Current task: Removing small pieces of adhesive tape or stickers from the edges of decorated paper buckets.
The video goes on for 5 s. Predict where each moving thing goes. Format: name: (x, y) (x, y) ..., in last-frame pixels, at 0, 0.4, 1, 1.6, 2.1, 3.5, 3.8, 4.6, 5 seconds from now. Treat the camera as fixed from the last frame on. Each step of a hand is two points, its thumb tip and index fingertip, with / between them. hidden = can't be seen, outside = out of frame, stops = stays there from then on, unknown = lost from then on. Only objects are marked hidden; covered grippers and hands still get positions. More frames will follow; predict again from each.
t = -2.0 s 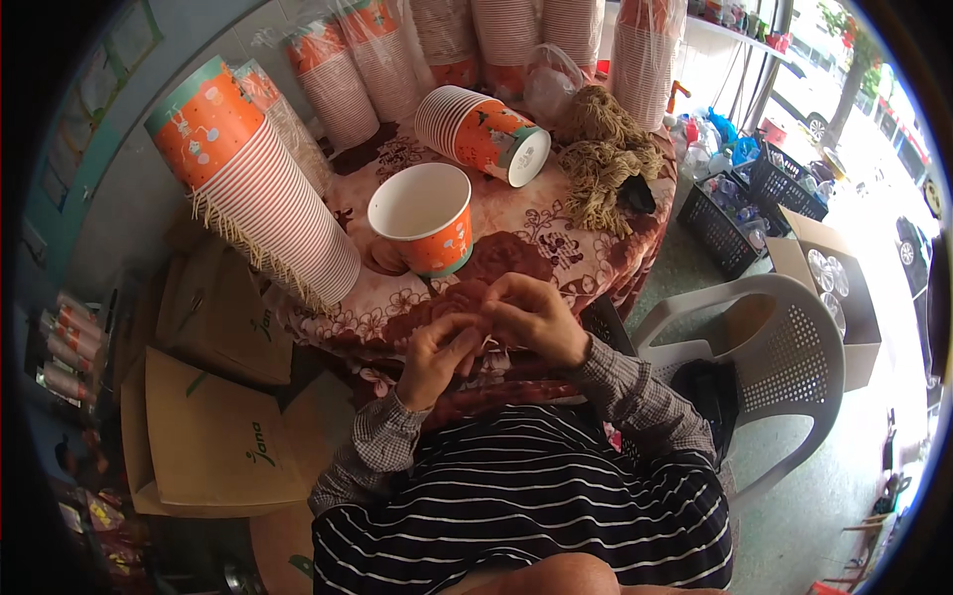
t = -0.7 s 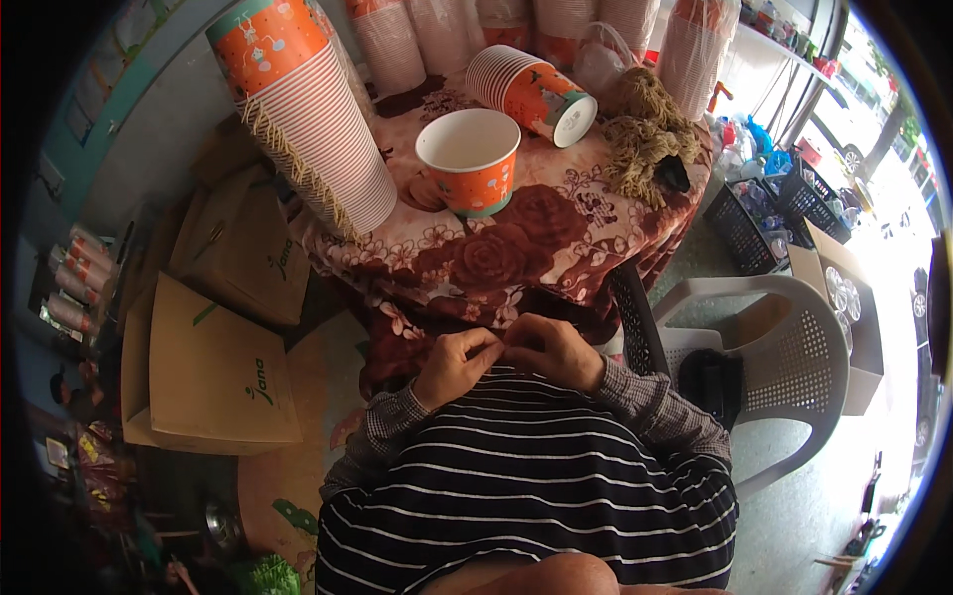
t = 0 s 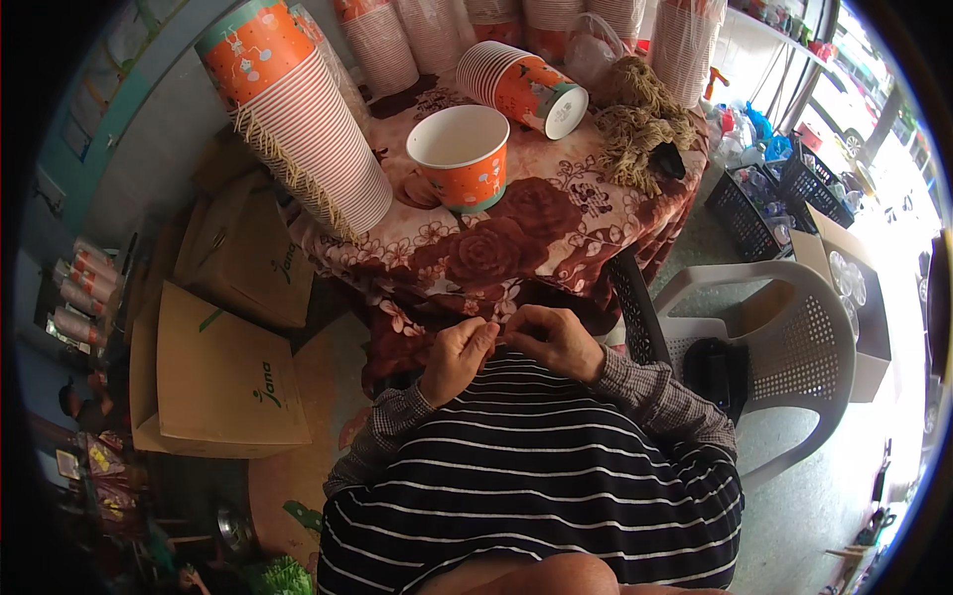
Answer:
orange decorated paper bucket: (460, 158) (460, 158) (460, 158) (460, 158) (460, 158) (460, 158) (460, 158) (516, 229) (501, 298)
piece of jute twine: hidden hidden (502, 332) (501, 331) (501, 328) (509, 323) (522, 316) (560, 294) (519, 337)
left hand: (495, 325)/(491, 349) (499, 335)/(494, 334) (499, 335)/(494, 331) (495, 336)/(492, 329) (498, 329)/(493, 313) (502, 316)/(496, 312) (512, 296)/(506, 289) (475, 275)/(466, 265) (496, 342)/(496, 316)
right hand: (514, 339)/(512, 334) (516, 344)/(514, 331) (513, 339)/(514, 331) (515, 338)/(517, 328) (519, 331)/(522, 323) (524, 323)/(526, 314) (537, 313)/(540, 304) (574, 293)/(577, 288) (536, 329)/(539, 324)

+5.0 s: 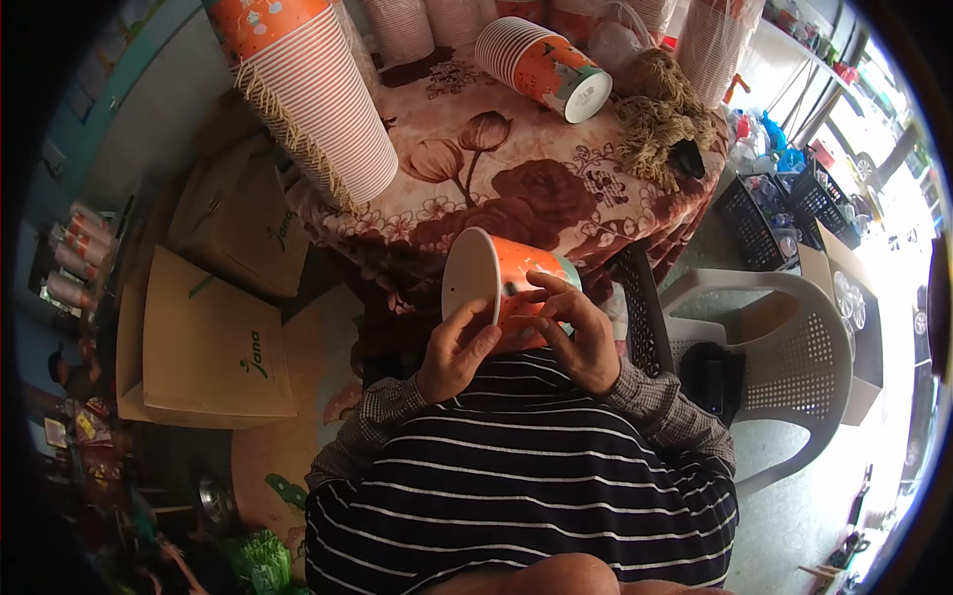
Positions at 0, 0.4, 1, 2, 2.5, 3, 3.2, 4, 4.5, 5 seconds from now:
orange decorated paper bucket: (506, 283) (531, 282) (534, 277) (498, 259) stops
piece of jute twine: (524, 327) (529, 313) hidden hidden hidden (517, 302) (521, 300) (537, 291) (548, 298) (535, 299)
left hand: (499, 330)/(501, 303) (509, 333)/(514, 305) (514, 336)/(518, 299) (483, 330)/(485, 319) (516, 336)/(506, 326) (520, 294)/(513, 285) (532, 297)/(525, 288) (521, 296)/(518, 285) (537, 315)/(532, 310) (525, 298)/(521, 293)
right hand: (543, 320)/(547, 316) (545, 319)/(551, 312) (541, 325)/(545, 315) (544, 339)/(545, 324) (534, 334)/(536, 325) (532, 306)/(536, 300) (529, 317)/(529, 302) (551, 300)/(550, 275) (562, 274)/(564, 256) (548, 310)/(550, 286)

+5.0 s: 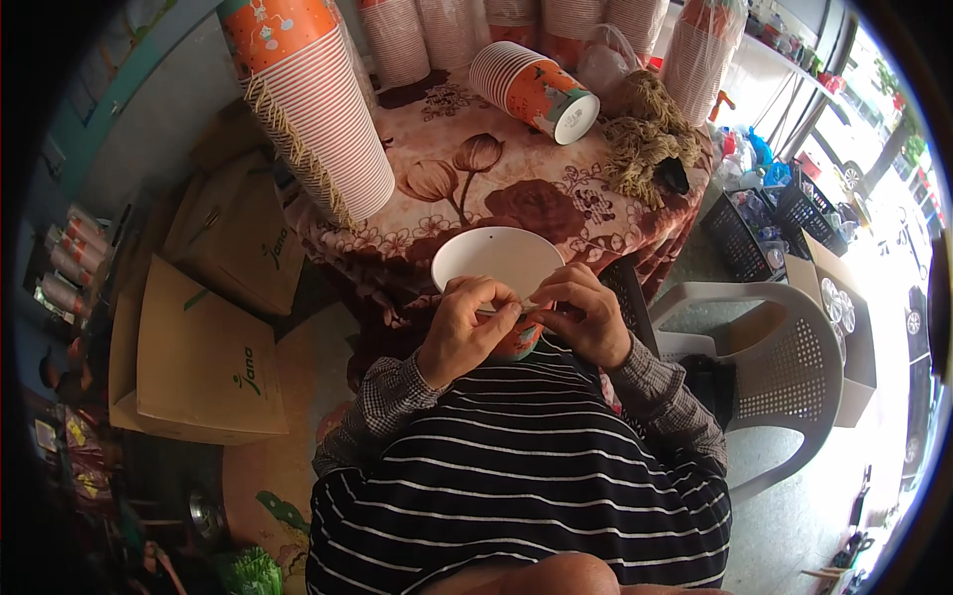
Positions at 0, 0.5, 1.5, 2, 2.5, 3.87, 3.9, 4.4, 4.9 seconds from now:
right hand: (540, 319)/(541, 295) (541, 308)/(548, 298) (526, 312)/(531, 302) (526, 312)/(530, 298) (530, 312)/(534, 299) (529, 317)/(531, 304) (529, 316)/(531, 304) (539, 308)/(537, 302) (547, 298)/(542, 301)

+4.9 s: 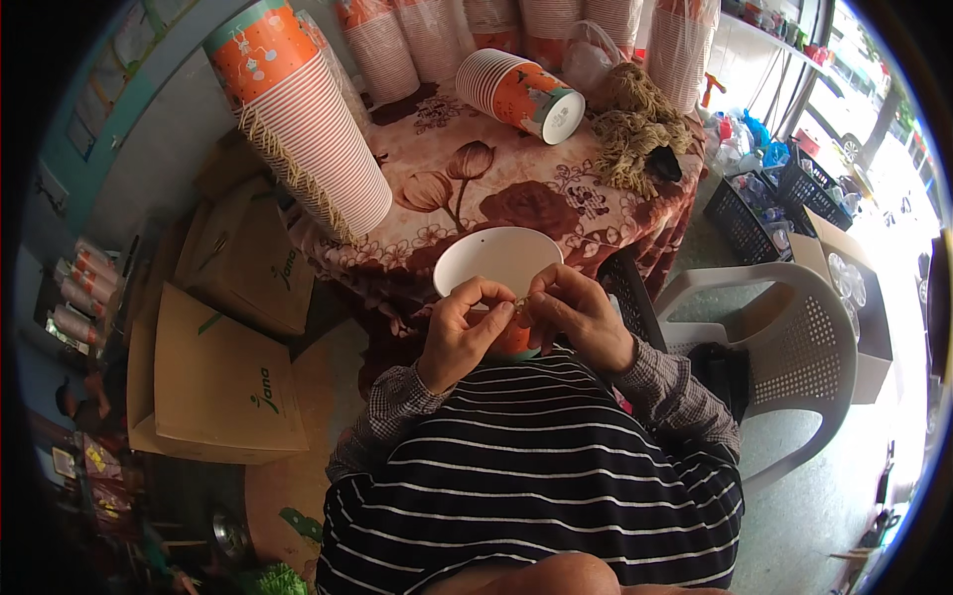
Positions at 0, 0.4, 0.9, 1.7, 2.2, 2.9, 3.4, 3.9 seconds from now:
orange decorated paper bucket: (500, 275) (499, 276) (501, 277) (492, 273) (493, 273) (499, 272) (559, 288) (491, 291)
piece of jute twine: (520, 303) (514, 304) (516, 304) (526, 302) (528, 307) (535, 311) (544, 308) (552, 313)
left hand: (507, 305)/(512, 300) (501, 297)/(503, 296) (495, 291)/(497, 291) (520, 314)/(518, 307) (522, 317)/(522, 310) (529, 320)/(532, 309) (526, 311)/(524, 302) (497, 303)/(498, 299)
right hand: (539, 294)/(534, 298) (538, 301)/(537, 305) (541, 306)/(541, 306) (533, 305)/(525, 295) (537, 299)/(537, 299) (545, 300)/(542, 281) (564, 297)/(558, 282) (572, 300)/(568, 287)

